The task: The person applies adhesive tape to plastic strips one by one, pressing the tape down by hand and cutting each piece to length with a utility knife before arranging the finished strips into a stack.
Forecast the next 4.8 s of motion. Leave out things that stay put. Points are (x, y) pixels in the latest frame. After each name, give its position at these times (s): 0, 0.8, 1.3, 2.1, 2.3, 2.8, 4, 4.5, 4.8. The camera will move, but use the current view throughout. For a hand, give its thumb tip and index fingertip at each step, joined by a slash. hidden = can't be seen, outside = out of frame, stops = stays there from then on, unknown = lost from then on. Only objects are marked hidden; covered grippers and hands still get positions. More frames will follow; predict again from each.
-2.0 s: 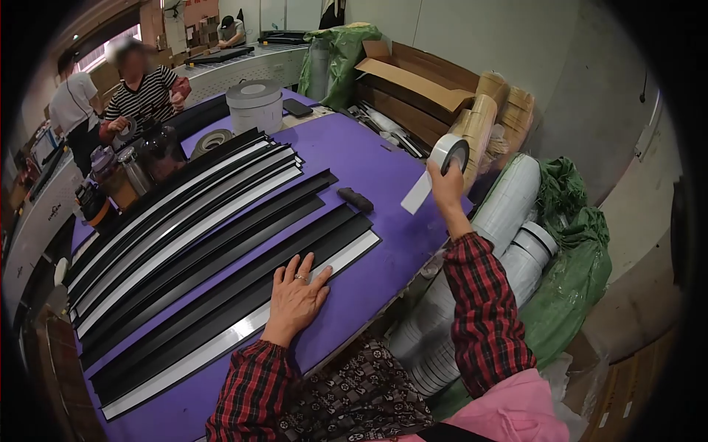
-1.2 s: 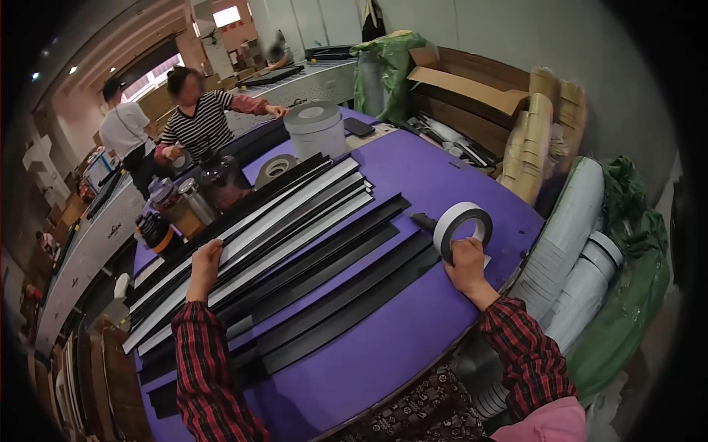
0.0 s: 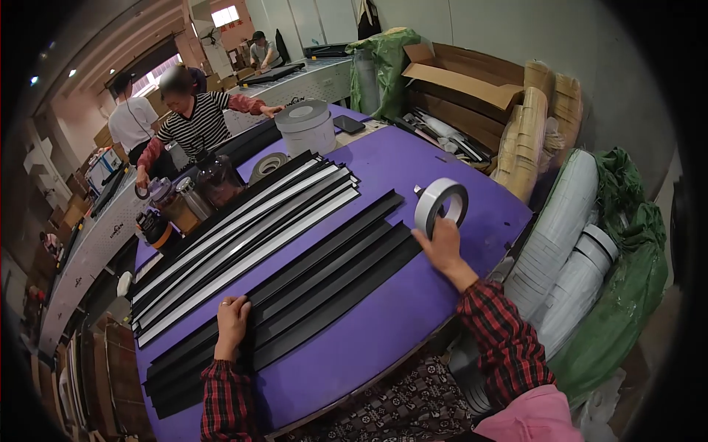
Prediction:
roll of white-backed adhesive tape: (441, 208) (455, 226) (454, 226) (452, 226) (451, 226) (451, 224) (481, 237) (342, 355) (330, 375)
long black plastic strip: (299, 329) (299, 329) (299, 329) (299, 329) (299, 329) (299, 329) (303, 343) (297, 353) (297, 353)
long black plastic strip: (288, 314) (288, 314) (288, 314) (288, 314) (288, 314) (288, 314) (291, 322) (293, 329) (293, 329)
long black plastic strip: (264, 284) (270, 280) (271, 281) (277, 276) (270, 278) (262, 282) (261, 288) stops
left hand: (248, 306)/(245, 296) (252, 309)/(247, 307) (251, 313)/(251, 306) (236, 295)/(235, 291) (228, 303)/(228, 301) (215, 314)/(214, 310) (300, 346)/(286, 321) (321, 387)/(319, 364) (311, 396)/(308, 385)
right hand: (415, 232)/(429, 221) (424, 242)/(436, 234) (423, 244)/(435, 234) (423, 243)/(434, 236) (423, 243)/(434, 237) (422, 244)/(434, 236) (461, 244)/(464, 230) (345, 382)/(336, 346) (335, 397)/(323, 364)

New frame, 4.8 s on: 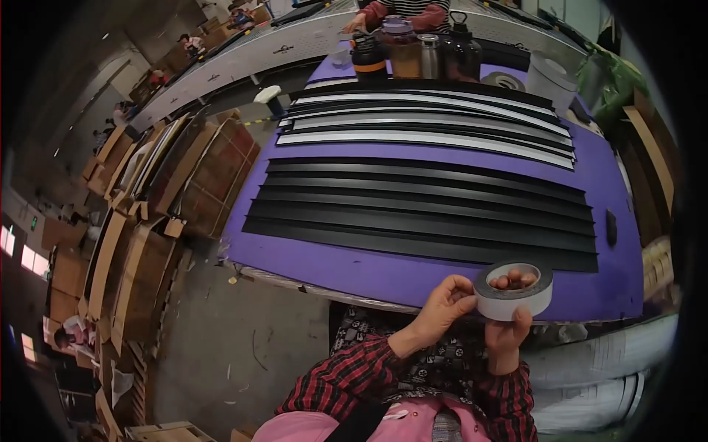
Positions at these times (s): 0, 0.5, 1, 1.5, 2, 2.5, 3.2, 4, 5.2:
roll of white-backed adhesive tape: (513, 291) (586, 294) (586, 259) (588, 261) (582, 264) (636, 264) (630, 258) (630, 258) (652, 260)
black utility knife: (611, 228) (611, 228) (611, 228) (611, 228) (611, 228) (611, 228) (613, 227) (598, 272) (603, 221)
long black plastic strip: (420, 244) (420, 244) (409, 250) (421, 256) (427, 251) (442, 251) (436, 254) (446, 256) (446, 246)
left hand: (471, 296)/(471, 284) (303, 241)/(303, 243) (247, 218)/(248, 220) (241, 219)/(239, 220) (369, 206)/(369, 200) (551, 263)/(563, 254) (550, 265)/(561, 254) (548, 266)/(558, 253) (548, 269)/(562, 260)
right hand: (519, 312)/(526, 277) (613, 315)/(614, 275) (565, 258)/(573, 256) (554, 255)/(568, 255) (549, 255)/(562, 258) (628, 246)/(628, 249) (613, 244)/(622, 247) (598, 276)/(604, 277) (644, 250)/(646, 260)

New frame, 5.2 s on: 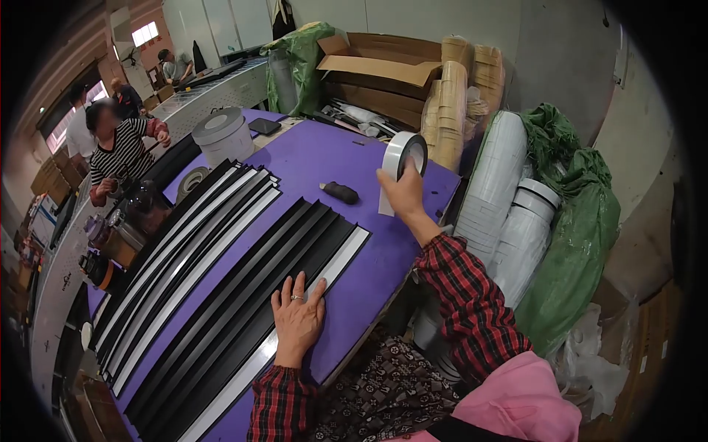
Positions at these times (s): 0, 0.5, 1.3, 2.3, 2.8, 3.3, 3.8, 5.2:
roll of white-backed adhesive tape: (405, 158) (393, 185) (337, 268) (294, 270) (322, 244) (325, 244) (363, 250) (412, 211)
long black plastic strip: (250, 327) (250, 327) (250, 327) (236, 366) (243, 355) (249, 343) (272, 368) (269, 361)
left hand: (320, 301)/(323, 281) (219, 383)/(216, 381) (299, 322)/(293, 307) outside outside (207, 354)/(202, 349) (274, 349)/(270, 338) (197, 425)/(175, 419)
right hand: (383, 170)/(398, 168) (377, 214)/(383, 203) (332, 289)/(325, 268) (304, 268)/(315, 253) (295, 276)/(314, 258) (292, 275)/(309, 261) (329, 276)/(332, 266) (380, 232)/(397, 224)

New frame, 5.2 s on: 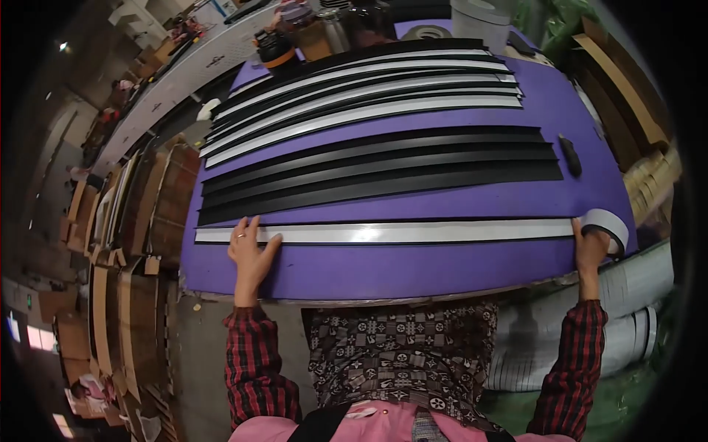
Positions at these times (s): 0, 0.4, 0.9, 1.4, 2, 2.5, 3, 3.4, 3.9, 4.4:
roll of white-backed adhesive tape: (604, 233) (612, 233) (618, 224) (621, 225) (621, 225) (621, 225) (621, 225) (616, 210) (588, 233) (585, 229)
black utility knife: (570, 156) (570, 156) (570, 156) (570, 156) (596, 242) (581, 245) (574, 169) stops
long black plastic strip: (393, 232) (421, 235) (449, 233) (432, 237) (434, 238) (433, 235) (414, 235) (418, 232) (387, 224) (373, 223)
left hand: (276, 238)/(257, 219) (508, 220)/(512, 207) (503, 224)/(510, 206) (509, 226)/(511, 204) (515, 244)/(524, 230) (515, 241)/(526, 226) (516, 242)/(527, 227) (518, 244)/(531, 226) (474, 256)/(481, 237) (206, 238)/(203, 230)
right hand: (576, 222)/(589, 229) (589, 215)/(597, 212) (592, 221)/(604, 224) (586, 170)/(596, 167) (591, 244)/(601, 230) (581, 253)/(586, 240) (577, 176)/(591, 166) (596, 210)/(607, 216) (565, 244)/(575, 238) (564, 246)/(577, 227)

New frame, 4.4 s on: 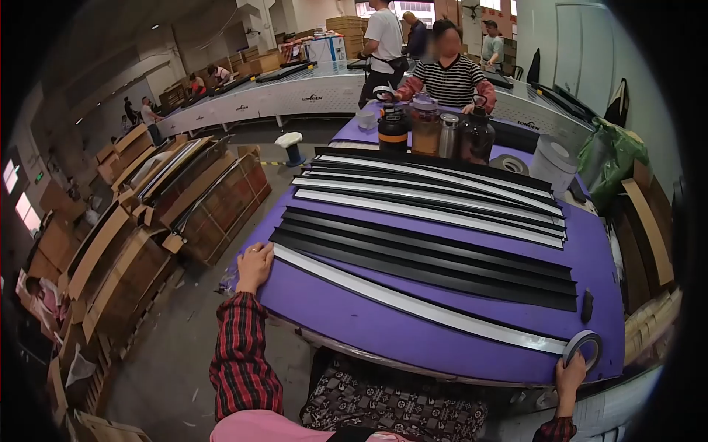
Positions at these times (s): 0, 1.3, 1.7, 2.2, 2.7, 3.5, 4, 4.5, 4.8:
roll of white-backed adhesive tape: (582, 351) (581, 346) (601, 352) (526, 343) (565, 342) (558, 334) (554, 341) (607, 351) (613, 341)
long black plastic strip: (409, 308) (421, 188) stops
long black plastic strip: (420, 278) (420, 278) (431, 318) (416, 320) (416, 320) (423, 323) (445, 324) (453, 333) (464, 337)
long black plastic strip: (421, 260) (421, 260) (427, 298) (418, 296) stops
long black plastic strip: (423, 243) (429, 254) (427, 279) (422, 277) stops
left hand: (273, 255)/(272, 247) (450, 236)/(457, 228) (445, 289)/(451, 276) (472, 344)/(478, 338) (251, 262)/(253, 262) (254, 261)/(253, 260) (294, 254)/(290, 252) (523, 343)/(536, 336) (522, 343)/(535, 338)
right hand: (562, 362)/(577, 349) (559, 346)/(567, 349) (584, 341)/(587, 335) (529, 354)/(538, 321) (549, 339)/(553, 333) (529, 327)/(542, 332) (525, 330)/(537, 333) (607, 341)/(608, 339) (593, 337)/(597, 348)

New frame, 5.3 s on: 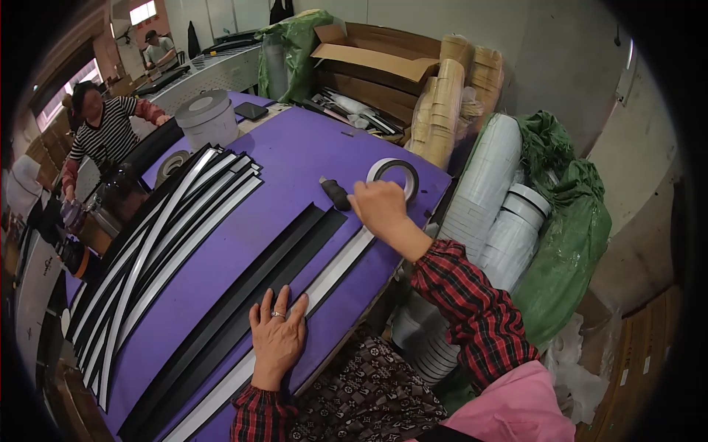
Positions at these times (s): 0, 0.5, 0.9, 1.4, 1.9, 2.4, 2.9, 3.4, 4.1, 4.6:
roll of white-backed adhesive tape: (393, 180) (393, 180) (393, 180) (393, 180) (381, 182) (360, 228) (363, 222) (379, 215) (362, 226) (327, 279)
black utility knife: (335, 193) (359, 192) (381, 236) (357, 186) (327, 190) stops
long black plastic strip: (271, 344) (265, 348) (273, 340) (275, 340) (273, 341) (239, 374) (215, 398) (217, 387) (134, 293) (134, 293)
left hand: (299, 315)/(303, 297) (307, 311)/(308, 291) (353, 285)/(346, 259) (342, 279)/(337, 262) (353, 289)/(345, 264) (344, 288)/(338, 273) outside/(168, 441) (193, 395)/(191, 397) (172, 309)/(167, 297) (254, 365)/(225, 341)
right hand: (351, 205)/(360, 193) (362, 199)/(365, 181) (382, 244)/(385, 232) (357, 196)/(359, 179) (368, 201)/(378, 181) (358, 255)/(361, 245) (364, 249)/(361, 234) (365, 246)/(376, 239) (345, 242)/(341, 226) (324, 288)/(318, 265)

